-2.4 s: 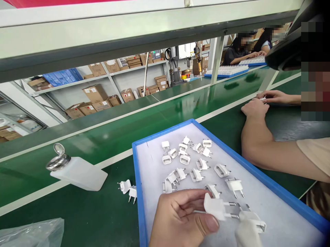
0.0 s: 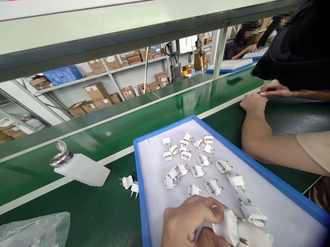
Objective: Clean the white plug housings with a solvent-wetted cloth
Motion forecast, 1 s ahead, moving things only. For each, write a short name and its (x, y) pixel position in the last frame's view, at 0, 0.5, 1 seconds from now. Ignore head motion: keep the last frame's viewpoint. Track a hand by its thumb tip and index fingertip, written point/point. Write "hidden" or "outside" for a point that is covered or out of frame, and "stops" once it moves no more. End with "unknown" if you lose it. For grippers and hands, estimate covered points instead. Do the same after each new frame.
white two-pin plug housing: (227, 226) (232, 221) (231, 227)
white cleaning cloth: hidden (288, 229) (203, 236)
left hand: (227, 226)/(233, 231) (226, 209)/(233, 225) outside/(219, 217)

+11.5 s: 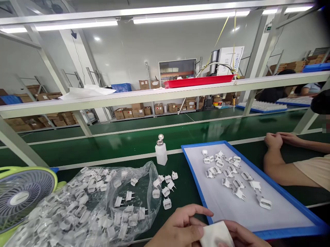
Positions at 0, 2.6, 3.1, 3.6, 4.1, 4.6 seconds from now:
white cleaning cloth: (217, 235) hidden (226, 165) (226, 163) stops
white solvent bottle with metal flip cap: (161, 153) (165, 151) (196, 145) (215, 150) (210, 151) (209, 151)
left hand: (207, 229)/(212, 216) (168, 156)/(164, 148) (191, 154)/(194, 145) (206, 159)/(212, 152) (203, 159)/(212, 152) (201, 158)/(211, 152)

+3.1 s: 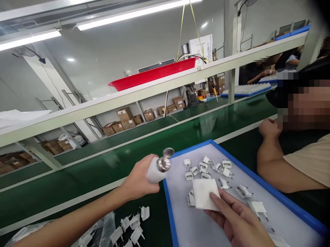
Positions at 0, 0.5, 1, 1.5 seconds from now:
white cleaning cloth: (205, 193) (206, 188) (206, 184) (206, 185)
white solvent bottle with metal flip cap: (157, 169) (184, 173) (177, 175) (176, 176)
left hand: (155, 184)/(159, 167) (176, 188)/(186, 172) (174, 187)/(187, 172) (171, 186)/(186, 171)

